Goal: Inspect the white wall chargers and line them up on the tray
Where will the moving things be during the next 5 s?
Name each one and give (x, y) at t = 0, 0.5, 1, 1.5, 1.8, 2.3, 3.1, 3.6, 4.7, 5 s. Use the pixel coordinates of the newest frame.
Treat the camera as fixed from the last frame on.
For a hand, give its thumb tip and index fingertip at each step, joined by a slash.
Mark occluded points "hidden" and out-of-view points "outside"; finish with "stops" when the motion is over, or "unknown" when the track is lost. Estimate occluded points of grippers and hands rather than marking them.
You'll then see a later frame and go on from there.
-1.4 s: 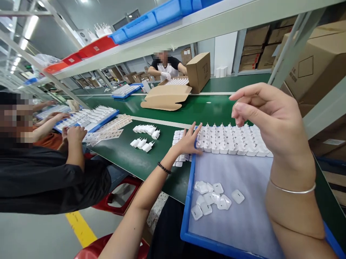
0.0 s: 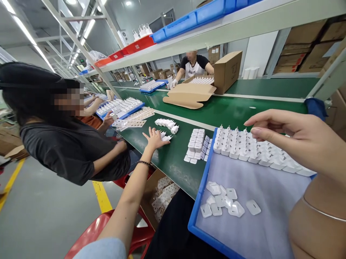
bunch of three white wall chargers: (164, 137) (163, 136) (197, 154) (257, 186) (255, 182) stops
bunch of white wall chargers: (171, 125) (171, 125) (171, 125) (171, 125) (171, 125) (171, 125) (171, 125) (176, 128) (175, 135) (176, 142)
white wall charger: hidden hidden hidden (170, 131) (170, 131) (162, 134) hidden hidden (166, 130) (163, 131)
right hand: (249, 130)/(247, 131) (254, 129)/(251, 128) (271, 123)/(272, 126) (272, 122)/(274, 122) (272, 121)/(272, 120) (261, 121)/(260, 122) (250, 119)/(249, 121) (246, 119)/(246, 123) (239, 123)/(239, 128) (229, 131)/(232, 136)

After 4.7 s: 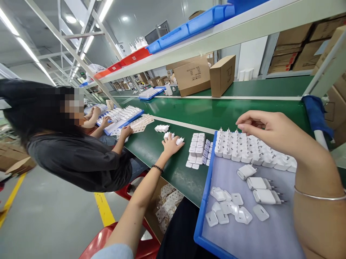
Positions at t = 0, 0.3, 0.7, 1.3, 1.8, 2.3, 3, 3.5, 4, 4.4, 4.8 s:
bunch of white wall chargers: (176, 140) (175, 148) (169, 155) (158, 158) (163, 158) (168, 162) (236, 172) (237, 171) (242, 168) stops
left hand: (183, 142)/(178, 137) (185, 150)/(180, 143) (184, 158)/(180, 147) (166, 154)/(175, 150) (168, 163)/(173, 154) (175, 165)/(178, 156) (236, 179)/(239, 163) (239, 184)/(238, 160) (236, 179)/(246, 171) (238, 200)/(250, 172) (242, 193)/(250, 168)
right hand: (239, 125)/(239, 130) (230, 134)/(232, 138) (205, 147)/(208, 150) (172, 161)/(176, 154) (173, 163)/(177, 156) (173, 163)/(176, 157) (232, 170)/(233, 161) (232, 166)/(236, 157) (242, 162)/(239, 158) (289, 151)/(277, 149) (290, 147)/(279, 148)

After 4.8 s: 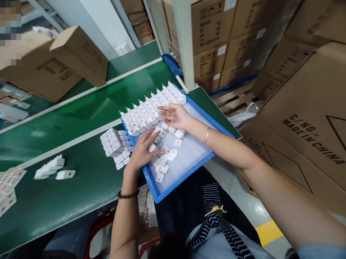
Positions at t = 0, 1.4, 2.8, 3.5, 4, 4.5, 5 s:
white wall charger: (153, 148) (153, 148) (146, 147) (144, 146) (62, 112) (24, 104) (48, 93)
white charger faceplate: (172, 155) (172, 155) (172, 155) (169, 161) (126, 154) (37, 97) (51, 86)
left hand: (165, 152)/(160, 132) (164, 150)/(156, 131) (143, 152)/(152, 143) (151, 151)/(147, 144) (101, 119)/(87, 109) (82, 113)/(76, 97) (98, 109)/(93, 91)
right hand: (162, 102)/(158, 107) (161, 103)/(158, 107) (165, 153)/(165, 150) (168, 158)/(168, 153) (139, 151)/(143, 145) (78, 91)/(80, 96) (87, 83)/(83, 85)

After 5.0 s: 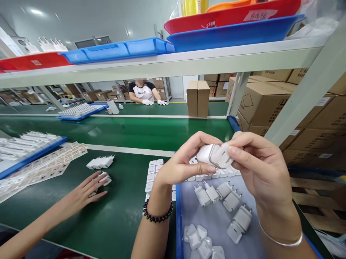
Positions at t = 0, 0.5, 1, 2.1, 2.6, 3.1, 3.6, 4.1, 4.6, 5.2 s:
white wall charger: (209, 155) (210, 158) (210, 157) (209, 158) (210, 158) (212, 160) (212, 161) (210, 163) (209, 161) (209, 160)
white charger faceplate: (222, 155) (225, 161) (224, 160) (222, 159) (222, 159) (223, 164) (223, 166) (222, 166) (220, 164) (219, 163)
left hand: (219, 174)/(219, 152) (222, 179)/(222, 156) (224, 178)/(222, 155) (220, 179)/(220, 154) (223, 180)/(222, 154) (222, 184)/(224, 158) (222, 186)/(226, 159) (220, 188)/(224, 160) (219, 185)/(221, 160) (218, 182)/(223, 159)
right hand: (226, 148)/(229, 153) (226, 153)/(232, 161) (225, 152)/(228, 158) (223, 150)/(227, 157) (223, 152)/(229, 155) (220, 156)/(235, 151) (221, 157)/(236, 156) (217, 164)/(234, 156) (215, 161)/(233, 159) (216, 156)/(231, 158)

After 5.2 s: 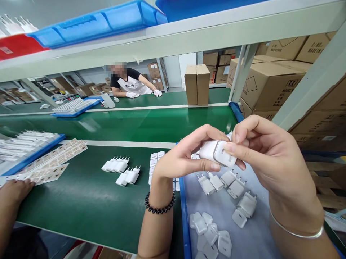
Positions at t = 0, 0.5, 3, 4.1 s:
white wall charger: (213, 151) (209, 148) (215, 156) (220, 160)
white charger faceplate: (225, 154) (217, 150) (222, 157) (226, 164)
left hand: (225, 175)/(229, 149) (223, 165)/(222, 147) (234, 166)/(226, 149) (236, 188)/(229, 156)
right hand: (221, 146)/(239, 147) (214, 145)/(234, 146) (215, 170)/(216, 145) (218, 165)/(228, 141)

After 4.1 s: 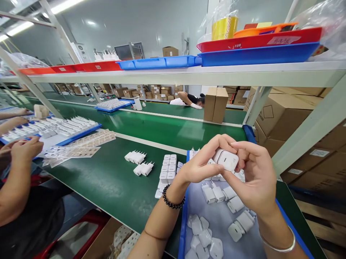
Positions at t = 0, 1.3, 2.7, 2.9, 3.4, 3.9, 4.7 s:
white wall charger: (224, 159) (226, 156) (227, 157) (225, 161) (226, 167) (227, 162) (191, 187)
white charger faceplate: (228, 162) (228, 158) (229, 158) (227, 163) (227, 169) (229, 163) (193, 188)
left hand: (231, 174)/(231, 158) (237, 178)/(233, 156) (245, 172)/(231, 155) (246, 172)/(225, 156) (227, 152)/(225, 155) (226, 155)/(227, 146) (195, 198)/(195, 182)
right hand: (222, 165)/(231, 146) (225, 164)/(230, 146) (231, 162)/(232, 143) (229, 167)/(228, 146) (221, 170)/(231, 149) (223, 167)/(231, 144) (289, 214)/(256, 170)

